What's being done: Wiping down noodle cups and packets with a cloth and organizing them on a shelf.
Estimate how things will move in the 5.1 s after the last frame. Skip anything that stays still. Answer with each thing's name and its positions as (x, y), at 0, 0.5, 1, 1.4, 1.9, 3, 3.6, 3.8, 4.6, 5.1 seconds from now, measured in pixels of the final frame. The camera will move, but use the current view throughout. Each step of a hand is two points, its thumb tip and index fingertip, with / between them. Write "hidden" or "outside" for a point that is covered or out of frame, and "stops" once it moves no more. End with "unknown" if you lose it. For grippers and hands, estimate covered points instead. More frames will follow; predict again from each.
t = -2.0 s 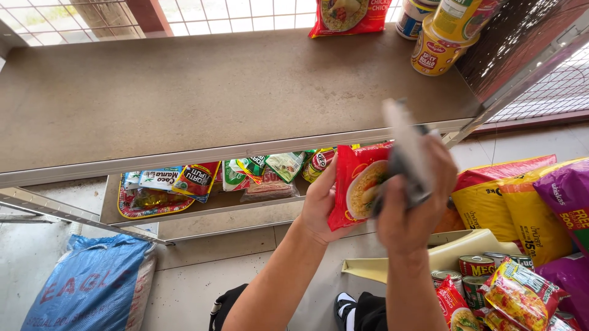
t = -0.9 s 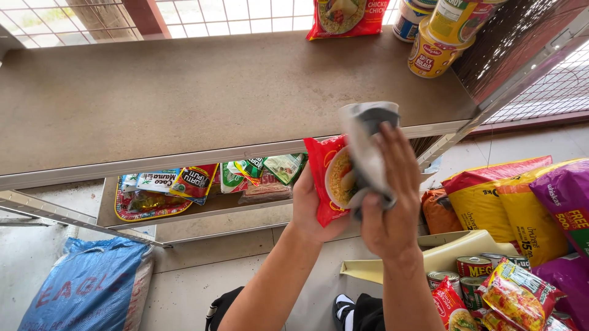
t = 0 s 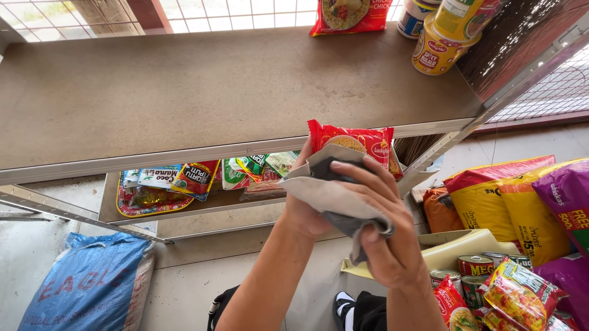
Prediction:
small red chicken noodle packet: (352, 147) (365, 166) (343, 155) (343, 156) (325, 135) (348, 163) (344, 174) (337, 141) (321, 163) (324, 162)
gray cleaning cloth: (336, 193) (406, 154) (380, 159) (374, 169) (353, 183) (374, 191) (372, 177) (339, 183) (379, 178) (372, 197)
left hand: (306, 136)/(349, 142) (342, 150)/(381, 148) (324, 153)/(358, 148) (335, 152)/(365, 144) (306, 142)/(342, 131) (334, 146)/(374, 148) (338, 151)/(377, 145) (320, 149)/(357, 141) (265, 142)/(336, 123) (264, 143)/(333, 121)
right hand: (362, 225)/(326, 188) (425, 169)/(396, 154) (385, 173)/(369, 150) (383, 189)/(365, 155) (378, 210)/(354, 166) (382, 204)/(363, 165) (374, 188)/(372, 151) (341, 216)/(339, 162) (362, 182)/(369, 154) (361, 206)/(367, 182)

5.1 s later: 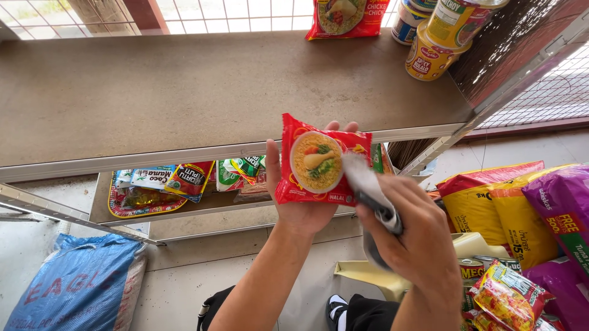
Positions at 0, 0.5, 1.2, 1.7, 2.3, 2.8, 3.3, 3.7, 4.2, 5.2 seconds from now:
small red chicken noodle packet: (324, 163) (311, 165) (359, 173) (379, 163) (359, 129) (324, 161) (359, 122) (322, 161) (386, 133) (326, 182)
gray cleaning cloth: (371, 198) (342, 166) (390, 164) (444, 177) (355, 162) (354, 161) (342, 165) (365, 165) (350, 180) (361, 166)
left hand: (266, 144)/(334, 123) (281, 144)/(339, 135) (343, 181)/(350, 140) (361, 171)/(355, 149) (319, 160)/(345, 153) (311, 152)/(349, 148) (303, 160)/(339, 147) (319, 162)/(362, 152) (321, 166)/(352, 153) (309, 151)/(353, 143)
right hand: (360, 207)/(367, 183) (337, 193)/(345, 143) (391, 172)/(372, 158) (507, 194)/(464, 152) (348, 198)/(354, 150) (357, 195)/(361, 145) (339, 205)/(343, 157) (353, 186)/(363, 148) (341, 209)/(337, 165) (345, 213)/(339, 171)

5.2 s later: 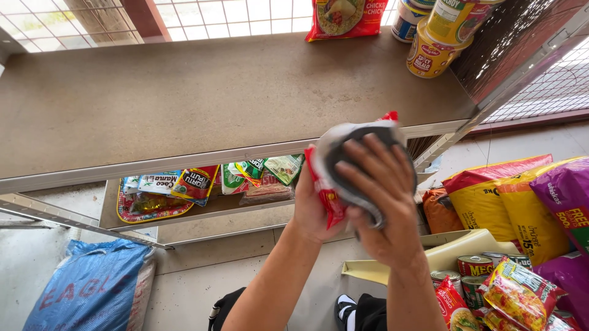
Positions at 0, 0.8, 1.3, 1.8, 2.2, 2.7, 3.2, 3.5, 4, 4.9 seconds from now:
small red chicken noodle packet: (324, 182) (340, 166) (331, 165) (390, 146) (385, 144) (363, 142) (364, 145) (319, 161) (334, 162) (328, 153)
gray cleaning cloth: (357, 165) (390, 181) (374, 183) (350, 194) (352, 186) (340, 185) (333, 185) (335, 214) (360, 185) (328, 199)
left hand: (306, 152)/(350, 143) (288, 150)/(345, 136) (283, 149)/(339, 133) (320, 163)/(358, 158) (315, 157)/(356, 156) (302, 146)/(340, 156) (300, 144)/(349, 150) (269, 135)/(323, 142) (309, 146)/(352, 142) (287, 144)/(332, 143)
right hand: (342, 213)/(335, 171) (378, 181)/(393, 155) (368, 189)/(378, 148) (337, 232)/(334, 176) (348, 219)/(344, 161) (347, 224)/(332, 168) (340, 220)/(324, 167) (346, 244)/(319, 205) (367, 203)/(356, 158) (336, 233)/(310, 189)

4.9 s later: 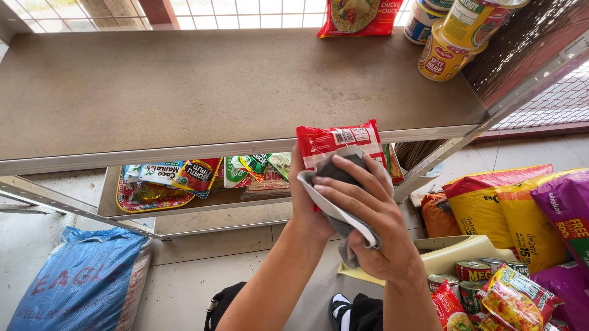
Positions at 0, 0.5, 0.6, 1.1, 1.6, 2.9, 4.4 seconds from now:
small red chicken noodle packet: (339, 150) (338, 152) (335, 156) (336, 159) (343, 167) (329, 158) (334, 177)
gray cleaning cloth: (341, 195) (342, 201) (344, 212) (378, 204) (394, 169) (410, 176) (371, 173)
left hand: (297, 139)/(343, 140) (293, 141)/(347, 139) (287, 141)/(345, 135) (284, 139)/(346, 130) (290, 135)/(355, 127) (271, 133)/(333, 120) (301, 140)/(362, 129)
right hand: (349, 229)/(321, 185) (367, 227)/(336, 182) (361, 235)/(327, 198) (399, 232)/(355, 192) (426, 192)/(411, 141) (410, 174)/(413, 152) (361, 192)/(373, 149)

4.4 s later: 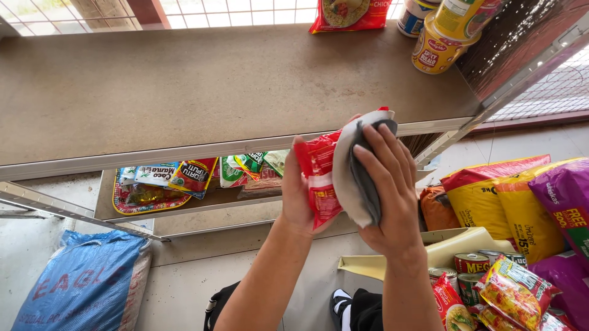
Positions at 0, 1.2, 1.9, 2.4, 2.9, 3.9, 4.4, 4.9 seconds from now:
small red chicken noodle packet: (327, 175) (369, 169) (366, 169) (375, 171) (382, 184) (369, 142) (390, 173) (373, 171)
gray cleaning cloth: (363, 170) (392, 168) (454, 183) (402, 182) (432, 180) (366, 203) (445, 192) (399, 180)
left hand: (293, 139)/(355, 126) (338, 148)/(374, 133) (354, 158)/(340, 145) (376, 199)/(379, 180) (376, 204)/(380, 184) (359, 166)/(344, 137) (374, 185)/(377, 170) (362, 165)/(368, 158)
right hand: (354, 189)/(365, 146) (390, 163)/(392, 127) (519, 178)/(471, 147) (407, 165)/(423, 130) (450, 188)/(450, 141) (412, 169)/(382, 155) (510, 183)/(474, 178) (417, 179)/(407, 137)

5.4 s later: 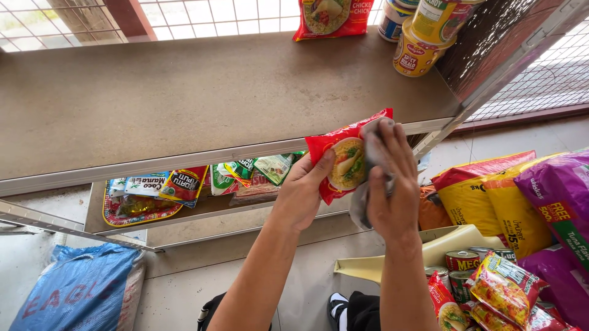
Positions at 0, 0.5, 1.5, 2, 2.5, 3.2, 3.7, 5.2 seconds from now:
small red chicken noodle packet: (350, 158) (315, 130) (327, 31) (324, 25) (326, 19) (333, 29) stops
gray cleaning cloth: (374, 170) (347, 237) (346, 212) (343, 212) (342, 216) (337, 223) (333, 244) (343, 272)
yellow and red noodle packet: (503, 288) (503, 288) (503, 288) (503, 288) (503, 288) (503, 288) (503, 288) (548, 302)
left hand: (326, 151)/(343, 145) (267, 132)/(292, 122) (310, 40)/(307, 24) (309, 29)/(287, 11) (335, 41)/(316, 24) (435, 173)/(421, 142) outside/(553, 306) (501, 304)/(504, 271)
right hand: (373, 166)/(367, 138) (346, 203)/(355, 217) (341, 181)/(349, 199) (337, 182)/(347, 201) (336, 185)/(346, 201) (334, 185)/(331, 187) (352, 230)/(339, 237) (347, 265)/(343, 274)

